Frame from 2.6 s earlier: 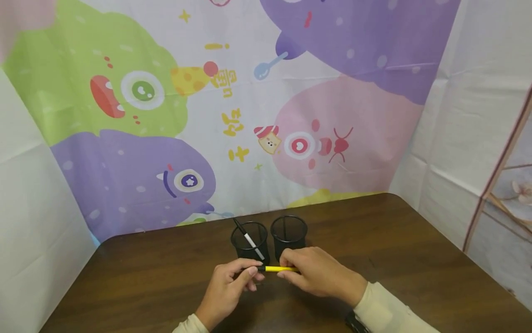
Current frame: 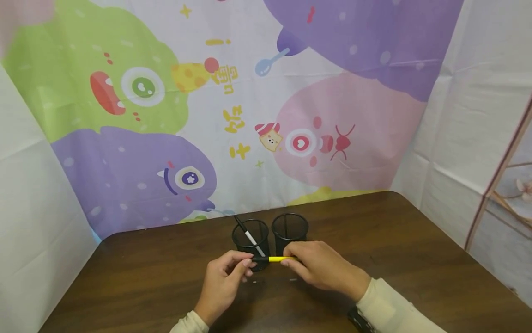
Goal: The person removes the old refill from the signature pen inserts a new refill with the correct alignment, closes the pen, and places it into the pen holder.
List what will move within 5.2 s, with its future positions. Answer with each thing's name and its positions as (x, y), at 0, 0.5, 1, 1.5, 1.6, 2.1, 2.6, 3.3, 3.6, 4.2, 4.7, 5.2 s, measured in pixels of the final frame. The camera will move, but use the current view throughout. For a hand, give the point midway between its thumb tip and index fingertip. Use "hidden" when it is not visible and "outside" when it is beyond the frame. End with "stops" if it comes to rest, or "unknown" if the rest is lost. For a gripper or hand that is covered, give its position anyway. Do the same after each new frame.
yellow and black pen: (272, 259) (273, 261) (272, 261) (272, 260) (272, 260) (271, 263) (268, 267) (266, 269) (265, 273) (257, 270) (253, 260) (250, 246)
left hand: (250, 254) (251, 255) (251, 253) (251, 253) (252, 252) (258, 257) (265, 260) (262, 259) (262, 262) (254, 259) (249, 251) (248, 239)
right hand: (280, 257) (281, 258) (280, 260) (280, 260) (279, 260) (278, 263) (274, 268) (276, 265) stops

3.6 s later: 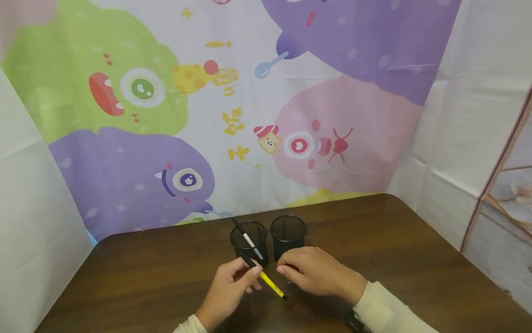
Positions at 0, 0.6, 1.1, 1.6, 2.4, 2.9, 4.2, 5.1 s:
yellow and black pen: (263, 275) (255, 272) (250, 262) (248, 248) (232, 228) (231, 231) (239, 240) (239, 245)
left hand: (260, 263) (252, 260) (247, 253) (247, 240) (231, 221) (230, 223) (235, 225) (234, 228)

